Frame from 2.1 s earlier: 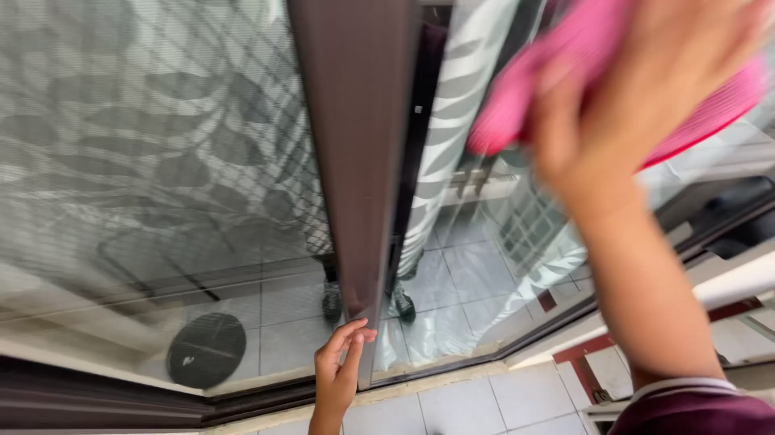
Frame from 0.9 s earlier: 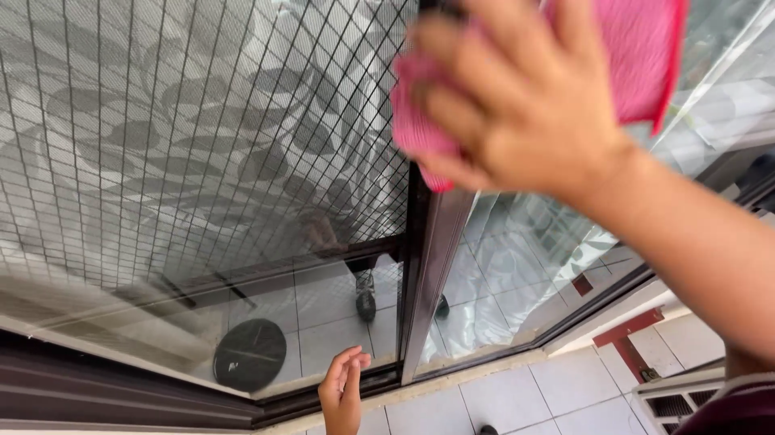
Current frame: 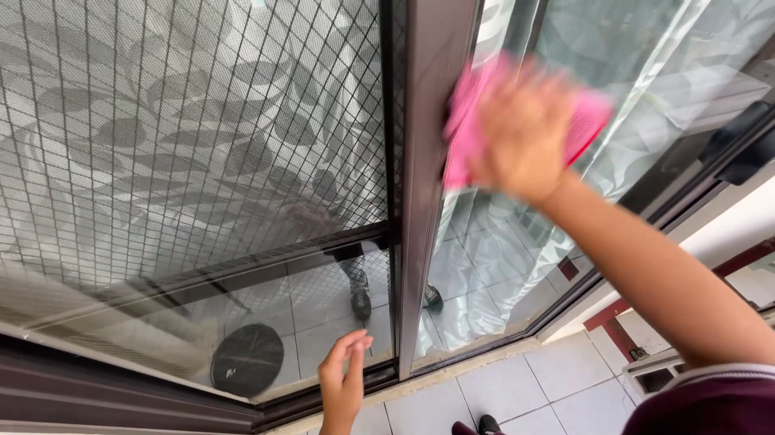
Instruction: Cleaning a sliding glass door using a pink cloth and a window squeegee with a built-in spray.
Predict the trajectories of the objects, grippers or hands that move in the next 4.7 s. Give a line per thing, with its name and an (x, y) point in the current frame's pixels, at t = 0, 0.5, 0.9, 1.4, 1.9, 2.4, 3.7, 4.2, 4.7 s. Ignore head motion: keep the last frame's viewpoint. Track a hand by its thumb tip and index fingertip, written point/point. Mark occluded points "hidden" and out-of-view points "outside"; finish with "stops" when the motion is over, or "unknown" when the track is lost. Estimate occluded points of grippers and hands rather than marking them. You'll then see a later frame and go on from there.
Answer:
pink cloth with red trim: (518, 121) outside (553, 155) outside outside outside outside (514, 224) (510, 180)
left hand: (358, 343)/(363, 332) (409, 241)/(392, 218) (423, 212)/(389, 195) (438, 216)/(405, 208) (421, 219)/(380, 212) (427, 217)/(393, 212) (430, 221)/(398, 215) (430, 224)/(403, 214) (425, 241)/(398, 223)
right hand: (481, 144)/(483, 118) outside (538, 186)/(518, 176) outside outside outside (576, 44)/outside (497, 251)/(471, 244) unknown

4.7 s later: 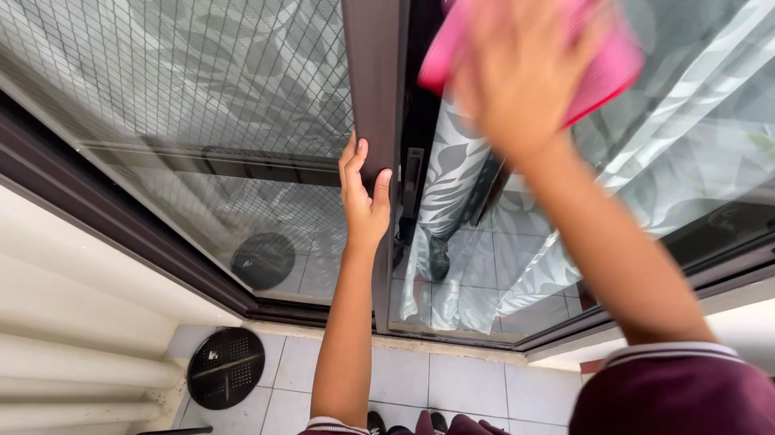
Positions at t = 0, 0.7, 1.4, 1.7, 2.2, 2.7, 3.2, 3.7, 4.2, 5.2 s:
pink cloth with red trim: (484, 133) (489, 27) (535, 206) (702, 184) outside (730, 173) (619, 181) (460, 244) (444, 219) (649, 185)
left hand: (384, 168)/(361, 139) (327, 185)/(352, 168) (424, 214)/(417, 197) (475, 203)/(473, 188) (498, 203)/(486, 182) (508, 203)/(500, 182) (387, 167)/(368, 149) (388, 163)/(372, 142) stops

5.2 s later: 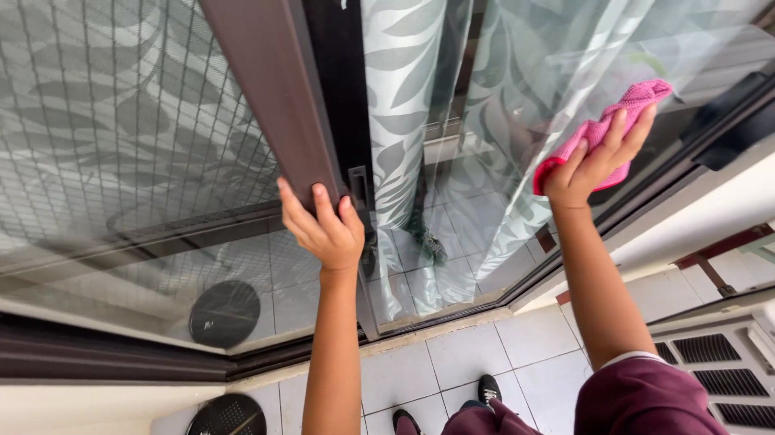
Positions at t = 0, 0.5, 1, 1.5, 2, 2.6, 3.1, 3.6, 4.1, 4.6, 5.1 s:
pink cloth with red trim: (599, 139) (670, 111) outside outside outside outside (378, 199) (326, 283) (272, 244) (311, 207) (266, 106)
left hand: (343, 197)/(316, 180) (342, 201)/(315, 184) (340, 211)/(312, 193) (324, 210)/(280, 201) (357, 181)/(324, 168) (370, 191)/(309, 178) (350, 221)/(319, 197) (247, 284)/(240, 270) (271, 287)/(266, 218) (250, 229)/(259, 196) (74, 233)/(63, 221)
right hand: (576, 141)/(609, 110) (628, 120)/(665, 88) outside outside unknown

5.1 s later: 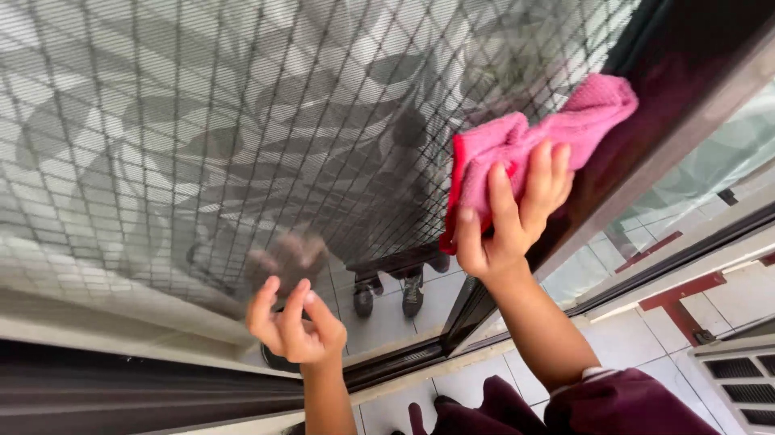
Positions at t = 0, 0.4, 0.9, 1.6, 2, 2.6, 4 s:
pink cloth with red trim: (533, 151) (481, 245) (360, 277) (356, 223) (292, 314) (213, 288) outside
left hand: (303, 291)/(296, 280) (276, 311)/(271, 292) (275, 307)/(275, 286) (83, 361)/(36, 357) (76, 370)/(44, 361) (82, 379)/(50, 368) (89, 384)/(80, 362)
right hand: (469, 207)/(498, 164) (450, 269)/(456, 251) (344, 312)/(327, 297) (336, 275)/(312, 251) (288, 356)/(265, 336) (213, 330)/(172, 310) (196, 74)/outside

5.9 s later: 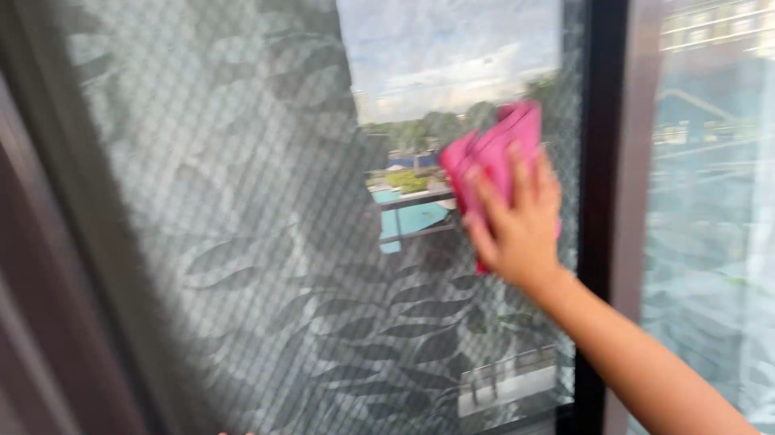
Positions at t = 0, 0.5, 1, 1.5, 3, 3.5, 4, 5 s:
pink cloth with red trim: (499, 175) (564, 255) (594, 95) (636, 226) (636, 128) (626, 140) (616, 150) (634, 239)
right hand: (465, 217)/(467, 175) (586, 295)/(561, 276) (579, 81)/(595, 79) (637, 285)/(630, 274) (593, 156)/(598, 87) unknown

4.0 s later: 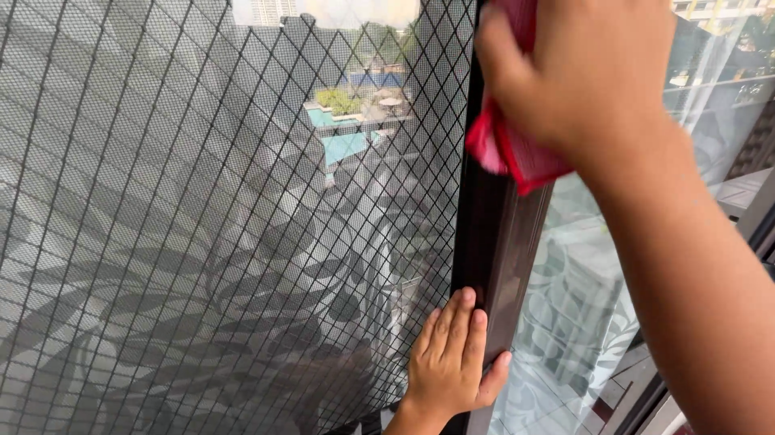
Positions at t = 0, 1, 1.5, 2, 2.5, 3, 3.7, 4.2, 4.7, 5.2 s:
pink cloth with red trim: (521, 103) (522, 234) (510, 375) (484, 369) (494, 290) outside (466, 389) outside outside outside
left hand: (503, 353)/(478, 307) (462, 383)/(455, 338) (465, 426)/(459, 381) (515, 384)/(489, 359) (535, 329)/(466, 294) outside/(429, 428) (500, 406)/(433, 382) outside outside outside
right hand: (488, 43)/outside (448, 271)/(455, 213) (457, 410)/(443, 376) outside/(504, 418) (500, 426)/(526, 358) outside outside/(488, 425) outside outside outside

